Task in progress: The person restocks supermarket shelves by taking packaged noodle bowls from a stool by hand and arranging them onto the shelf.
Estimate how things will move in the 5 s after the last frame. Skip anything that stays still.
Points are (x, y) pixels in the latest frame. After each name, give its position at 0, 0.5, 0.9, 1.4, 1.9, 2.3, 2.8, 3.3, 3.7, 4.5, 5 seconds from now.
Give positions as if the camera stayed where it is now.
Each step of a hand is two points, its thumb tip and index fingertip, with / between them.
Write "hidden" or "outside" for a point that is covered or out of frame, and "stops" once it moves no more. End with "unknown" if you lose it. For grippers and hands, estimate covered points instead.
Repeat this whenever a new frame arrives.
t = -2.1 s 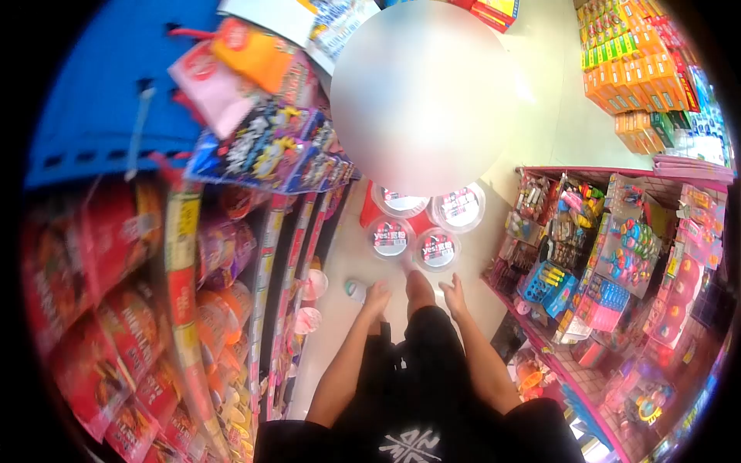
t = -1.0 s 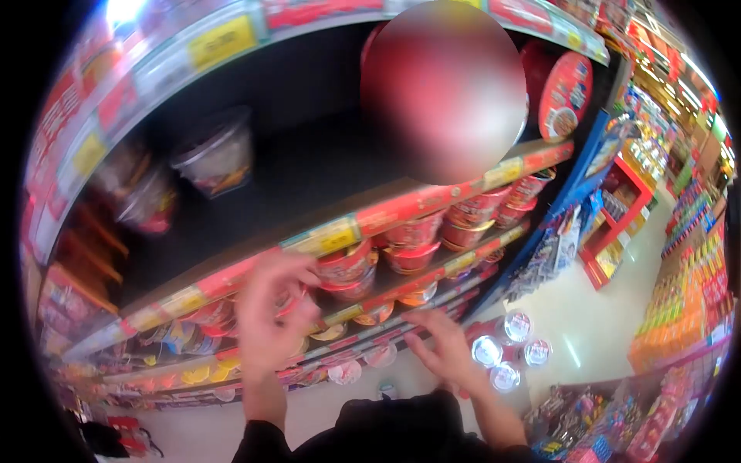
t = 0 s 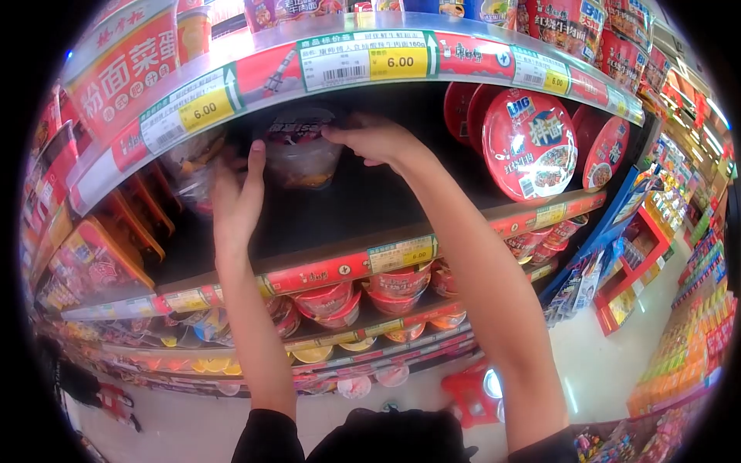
clear lidded noodle bowl: (300, 148) (319, 155) (481, 248) (498, 372) (481, 399) (497, 387) (502, 383) stops
left hand: (256, 144)/(235, 151) (234, 154)/(252, 145) (437, 300)/(394, 221) (495, 374)/(489, 351) (481, 392)/(473, 384) (497, 383)/(485, 372) (502, 379)/(491, 368) (477, 376)/(468, 370) (463, 358)/(463, 348) (166, 166)/(159, 156) (131, 159)/(150, 145)
right hand: (320, 134)/(344, 134) (367, 162)/(382, 124) (559, 266)/(558, 209) (523, 376)/(532, 364) (498, 404)/(507, 398) (512, 394)/(516, 388) (515, 391)/(520, 384) (512, 399)/(513, 397) (497, 361)/(500, 355) (239, 191)/(247, 158) (207, 117)/(214, 117)

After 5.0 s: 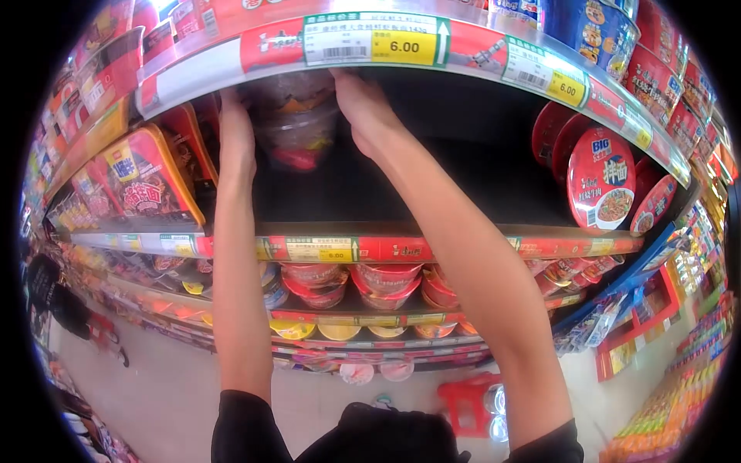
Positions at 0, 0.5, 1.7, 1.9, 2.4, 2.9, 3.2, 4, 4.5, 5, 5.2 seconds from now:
clear lidded noodle bowl: (292, 93) (370, 123) (496, 424) (492, 432) (510, 432) stops
left hand: (224, 76)/(241, 73) (267, 141)/(289, 106) (491, 414)/(483, 409) (489, 423)/(481, 418) (512, 429)/(493, 426) (513, 427)/(498, 422) (504, 419)/(496, 417) (494, 363)/(498, 352) (295, 190)/(281, 152) (236, 107)/(239, 117) (230, 106)/(240, 116)
right hand: (334, 60)/(332, 65) (466, 102)/(442, 82) (511, 432)/(514, 430) (507, 442)/(509, 442) (519, 439)/(520, 438) (524, 436)/(527, 433) (518, 443)/(522, 441) (505, 374)/(512, 369) (490, 237)/(503, 212) (310, 151)/(329, 114) (316, 138)/(342, 121)

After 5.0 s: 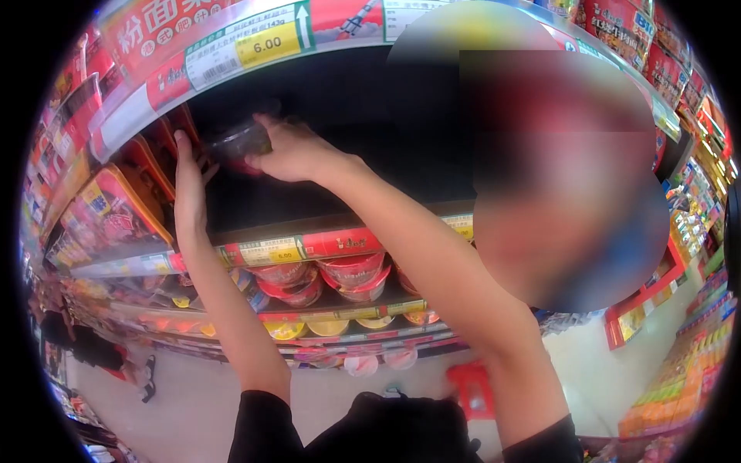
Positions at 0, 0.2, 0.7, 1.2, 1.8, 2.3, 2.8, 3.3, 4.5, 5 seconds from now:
clear lidded noodle bowl: (241, 145) (243, 141) (305, 139) (508, 272) (513, 383) (541, 385) (541, 381) (540, 382) (486, 312) (461, 122)
left hand: (177, 132)/(190, 137) (172, 132)/(191, 136) (230, 200)/(231, 147) (492, 331)/(440, 244) (506, 384)/(508, 371) (539, 382)/(533, 377) (539, 369)/(529, 364) (535, 374)/(530, 373) (525, 395)/(426, 257) (456, 160)/(435, 85)
right hand: (249, 158)/(267, 118) (250, 145)/(278, 123) (371, 160)/(376, 114) (578, 329)/(613, 266) (526, 398)/(540, 392) (552, 394)/(559, 392) (551, 398)/(556, 399) (552, 395)/(551, 393) (502, 364)/(534, 336) (498, 197)/(534, 131)

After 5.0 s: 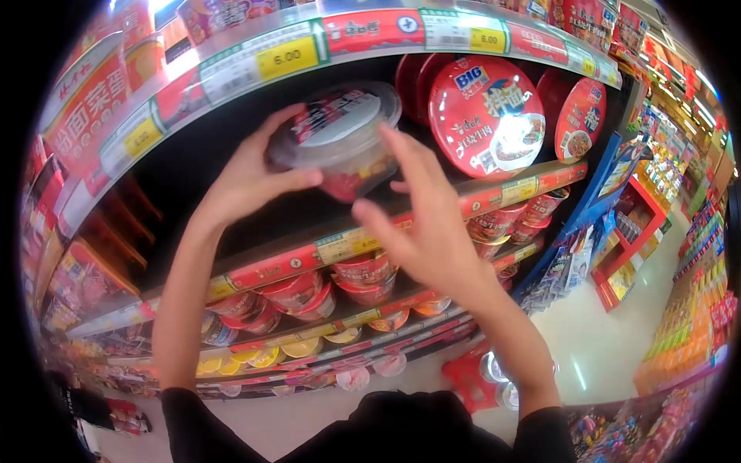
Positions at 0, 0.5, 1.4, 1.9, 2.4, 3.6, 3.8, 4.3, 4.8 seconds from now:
clear lidded noodle bowl: (511, 397) (511, 397) (511, 397) (511, 397) (516, 393) (496, 352) (470, 315) (371, 111) (345, 77)
clear lidded noodle bowl: (339, 137) (351, 129) stops
left hand: (322, 179)/(307, 109) (324, 131)/(327, 99) (460, 379)/(460, 357) (498, 401)/(492, 396) (519, 389)/(505, 386) (465, 380)/(466, 330) (437, 388)/(412, 288) (352, 173)/(306, 91) (334, 94)/(298, 82)
right hand: (369, 205)/(392, 127) (358, 152)/(375, 110) (513, 348)/(517, 337) (521, 405)/(529, 402) (527, 397)/(534, 395) (492, 388)/(514, 343) (468, 348)/(504, 300) (373, 179)/(445, 88) (343, 96)/(395, 48)

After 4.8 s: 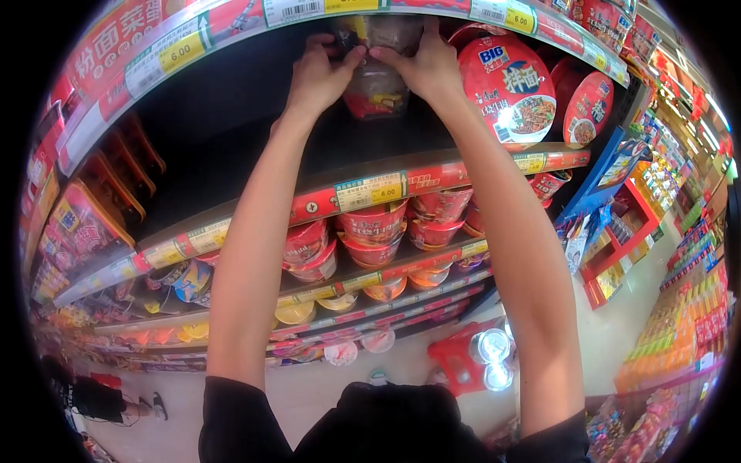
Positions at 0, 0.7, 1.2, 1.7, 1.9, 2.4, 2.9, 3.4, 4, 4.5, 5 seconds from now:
clear lidded noodle bowl: (491, 346) (491, 346) (491, 346) (491, 346) (492, 346) (489, 350) (490, 340) (471, 294) (274, 110) (277, 108) (283, 107)
left hand: (367, 51)/(328, 38) (435, 241)/(420, 212) (460, 362)/(457, 356) (479, 350)/(470, 342) (485, 345)/(472, 333) (477, 351)/(467, 345) (476, 350)/(466, 331) (454, 315)/(434, 266) (226, 168)/(208, 125) (263, 106)/(228, 84) (255, 122)/(217, 75)
right hand: (375, 53)/(427, 18) (460, 266)/(494, 232) (469, 390)/(476, 383) (499, 366)/(503, 365) (503, 361)/(507, 359) (504, 354)/(508, 349) (506, 345)/(517, 334) (487, 330)/(524, 273) (318, 102)/(350, 46) (287, 116)/(305, 78) (326, 168)/(338, 102)

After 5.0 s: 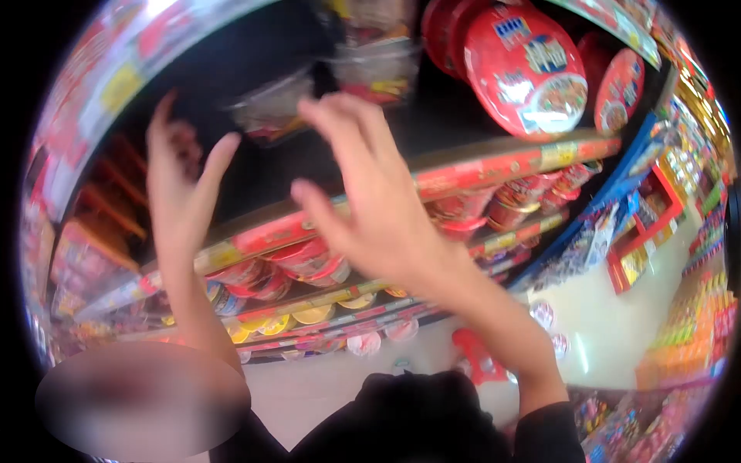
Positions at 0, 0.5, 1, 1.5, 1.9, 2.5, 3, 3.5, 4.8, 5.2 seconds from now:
clear lidded noodle bowl: (558, 345) (558, 345) (558, 345) (558, 343) (561, 348) (551, 346) (509, 339) (421, 316) (248, 57) (236, 60)
left hand: (228, 138)/(179, 92) (463, 344)/(464, 332) (506, 364)/(504, 359) (552, 347)/(539, 338) (553, 350)/(547, 344) (549, 342)/(535, 336) (492, 341)/(477, 330) (356, 392)/(337, 290) (234, 83)/(211, 84) (290, 319)/(259, 291)
right hand: (311, 189)/(314, 106) (484, 350)/(491, 339) (533, 374)/(539, 370) (560, 348)/(572, 348) (565, 345)/(573, 354) (554, 352)/(563, 359) (529, 342)/(536, 342) (425, 367)/(495, 285) (246, 60)/(307, 7) (338, 354)/(379, 258)

